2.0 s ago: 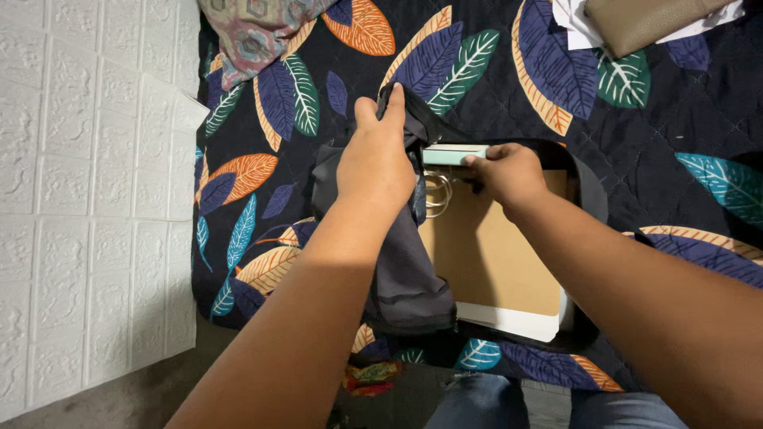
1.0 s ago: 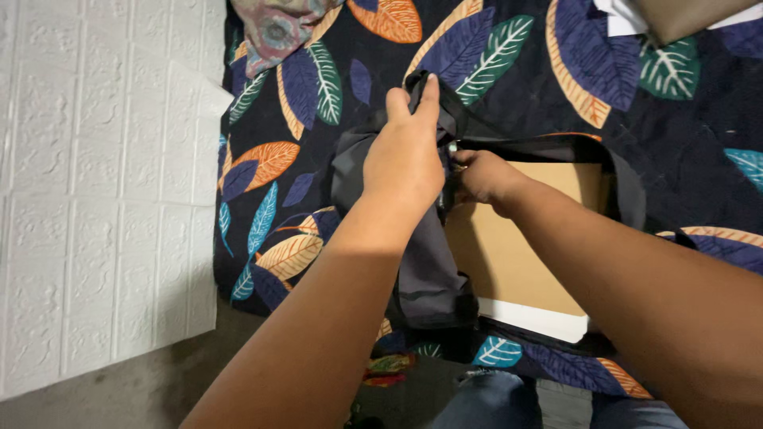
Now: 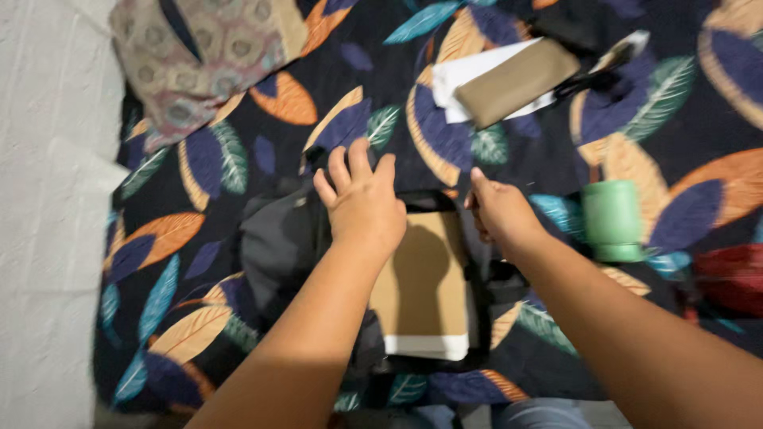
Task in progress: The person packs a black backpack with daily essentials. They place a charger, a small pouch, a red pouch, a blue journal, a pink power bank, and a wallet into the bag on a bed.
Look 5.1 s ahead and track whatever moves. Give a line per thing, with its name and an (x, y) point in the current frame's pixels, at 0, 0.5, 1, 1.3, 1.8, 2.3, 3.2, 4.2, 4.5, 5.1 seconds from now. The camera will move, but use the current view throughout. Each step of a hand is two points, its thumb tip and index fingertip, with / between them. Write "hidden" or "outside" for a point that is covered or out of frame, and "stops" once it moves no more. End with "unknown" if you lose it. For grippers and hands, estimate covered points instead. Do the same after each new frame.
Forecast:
black backpack: (352, 280) (349, 228) stops
black laptop charger with white plug: (590, 57) (590, 57) (590, 57) (590, 57) (577, 56) outside outside outside outside outside
left hand: (394, 204)/(389, 161) (520, 148)/(523, 99) (576, 98)/(580, 44) (581, 65)/(585, 19) (573, 88)/(558, 67) (675, 14)/(655, 5) (723, 40)/(670, 7) outside outside (606, 28)/outside
right hand: (477, 172)/(472, 203) (617, 114)/(593, 128) (663, 103)/(677, 79) (671, 94)/(681, 71) (671, 90)/(667, 77) (685, 42)/(661, 46) outside outside (626, 15)/(606, 14) outside

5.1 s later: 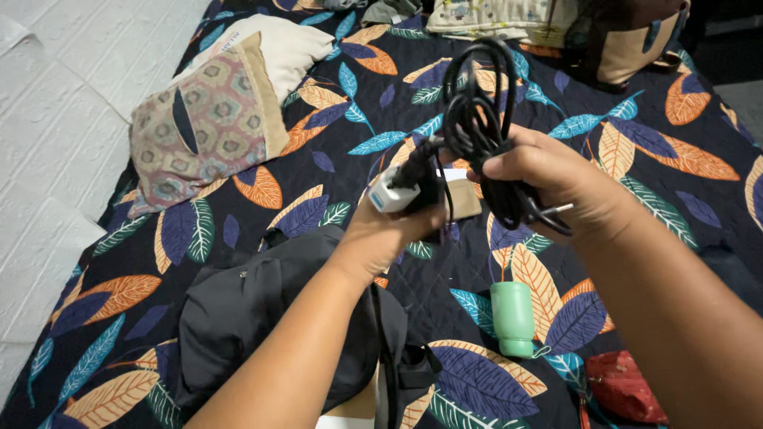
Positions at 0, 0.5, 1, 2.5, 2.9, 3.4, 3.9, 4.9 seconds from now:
black laptop charger with white plug: (465, 161) (460, 209) (460, 223) (504, 227) (510, 246) (520, 262) (489, 278) (384, 305)
left hand: (447, 215)/(438, 169) (421, 212)/(406, 199) (423, 210)/(422, 201) (474, 251)/(467, 220) (425, 237)/(400, 216) (378, 345)/(380, 297) (358, 329)/(359, 298) (231, 310)/(239, 272)
right hand: (494, 164)/(456, 147) (476, 199)/(452, 201) (482, 205)/(457, 214) (490, 210)/(477, 218) (506, 219)/(497, 226) (516, 238)/(511, 246) (479, 261)/(478, 262) (380, 289)/(388, 287)

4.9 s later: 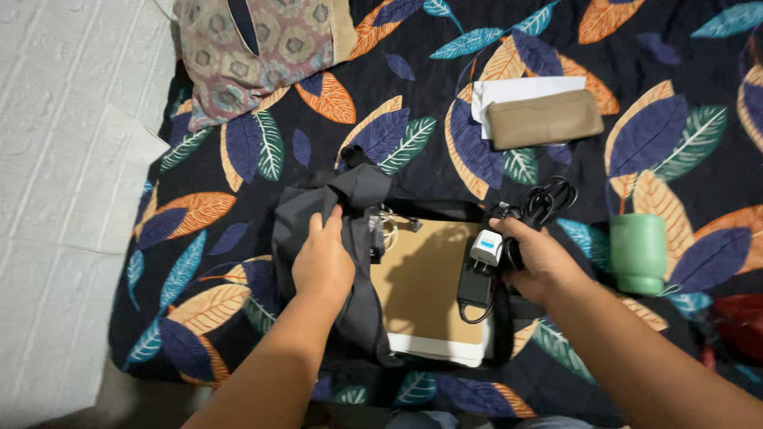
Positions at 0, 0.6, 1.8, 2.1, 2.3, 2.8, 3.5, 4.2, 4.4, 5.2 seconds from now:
black laptop charger with white plug: (503, 241) (444, 248) (440, 241) (405, 214) (406, 211) (391, 219) (369, 230) (360, 234) hidden hidden
left hand: (335, 246)/(337, 206) (333, 225)/(328, 185) (330, 222)/(329, 183) (358, 225)/(350, 184) (358, 224)/(356, 189) (355, 233)/(354, 187) (323, 234)/(332, 191) (318, 231)/(322, 191) (344, 226)/(351, 185) (351, 232)/(358, 179)
right hand: (497, 223)/(500, 221) (429, 246)/(439, 231) (421, 245)/(427, 231) (371, 245)/(373, 227) (368, 241)/(369, 231) (355, 269)/(353, 259) (359, 248)/(363, 238) (353, 276)/(344, 245) (351, 261)/(344, 246) (504, 281)/(516, 268)

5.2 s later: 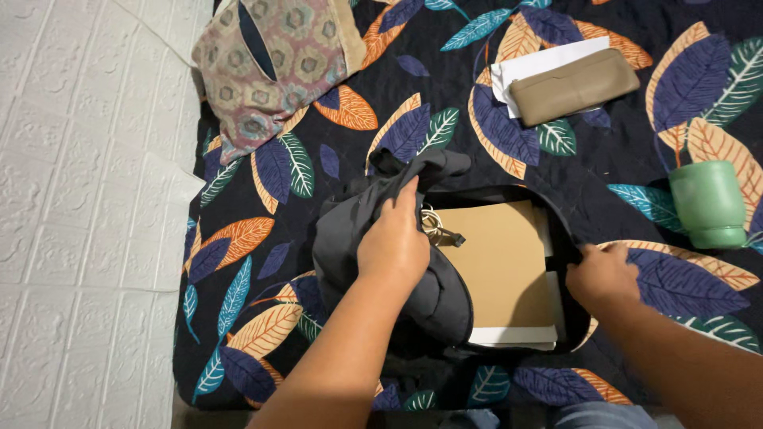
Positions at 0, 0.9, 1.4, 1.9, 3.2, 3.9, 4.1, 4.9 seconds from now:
black backpack: (447, 262) (437, 254) (439, 254) (449, 244) (458, 256) (462, 229) (464, 230) (437, 231)
left hand: (412, 232)/(411, 178) (354, 208)/(341, 178) (380, 274)/(355, 234) (445, 276)/(408, 218) (419, 188)/(447, 117) (413, 152)/(441, 109) (413, 157)/(435, 113) (322, 191)/(313, 140)
right hand: (571, 267)/(581, 252) (544, 107)/(534, 113) (422, 45)/(426, 42) (445, 115)/(445, 98) (456, 189)/(456, 167) (553, 195)/(653, 95) (585, 197)/(628, 128) (551, 156)/(533, 120)

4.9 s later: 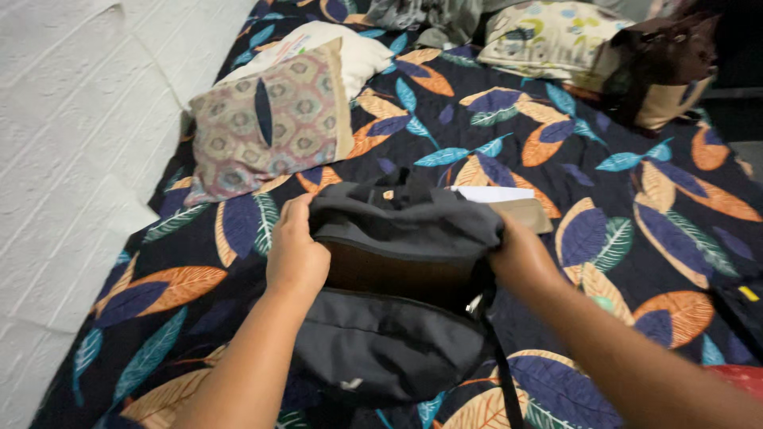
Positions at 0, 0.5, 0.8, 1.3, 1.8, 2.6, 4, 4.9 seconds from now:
black backpack: (393, 292) (385, 292) (388, 287) (380, 274) (392, 282) (366, 266) (384, 247) (389, 236)
left hand: (308, 239)/(313, 198) (349, 242)/(325, 174) (409, 255)/(417, 170) (454, 311)/(454, 252) (415, 382)/(430, 322) (464, 357)/(433, 335) (477, 336)/(457, 334) (304, 149)/(317, 153)
right hand: (481, 252)/(472, 225) (451, 241)/(454, 197) (457, 246)/(458, 188) (464, 244)/(460, 186) (480, 259)/(479, 202) (609, 288)/(611, 246) (529, 300)/(524, 246) (406, 173)/(418, 139)

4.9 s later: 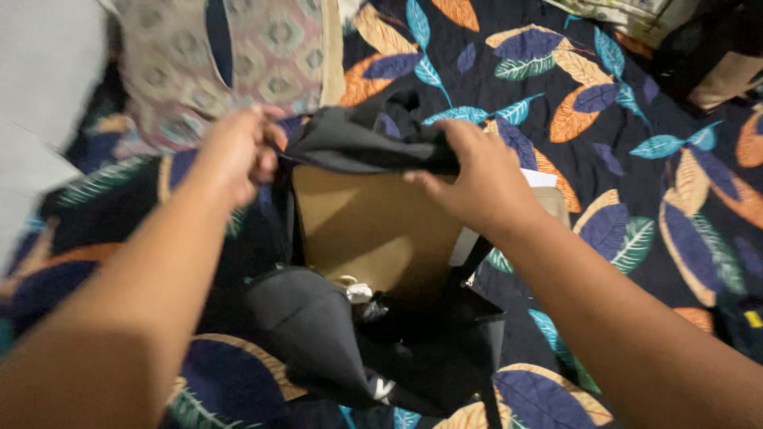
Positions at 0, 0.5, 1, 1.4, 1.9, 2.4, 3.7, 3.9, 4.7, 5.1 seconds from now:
black backpack: (381, 262) (402, 272) (404, 276) (393, 273) (394, 259) (392, 251) (305, 228) stops
pink and beige patterned pillow: (227, 60) (239, 85) (251, 97) (251, 103) (309, 136) (447, 136) stops
left hand: (258, 111)/(279, 116) (262, 94)/(246, 74) (261, 84)/(264, 84) (335, 94)/(344, 86) (351, 108)/(362, 118) (359, 185)/(311, 133) (641, 325)/(651, 261) (718, 359)/(718, 295) outside outside
right hand: (416, 181)/(439, 127) (423, 172)/(448, 131) (422, 175)/(448, 132) (421, 183)/(448, 141) (437, 186)/(455, 137) (446, 203)/(452, 122) (640, 360)/(653, 304) (721, 379)/(747, 326) (755, 332)/(756, 324) (749, 335)/(707, 333)

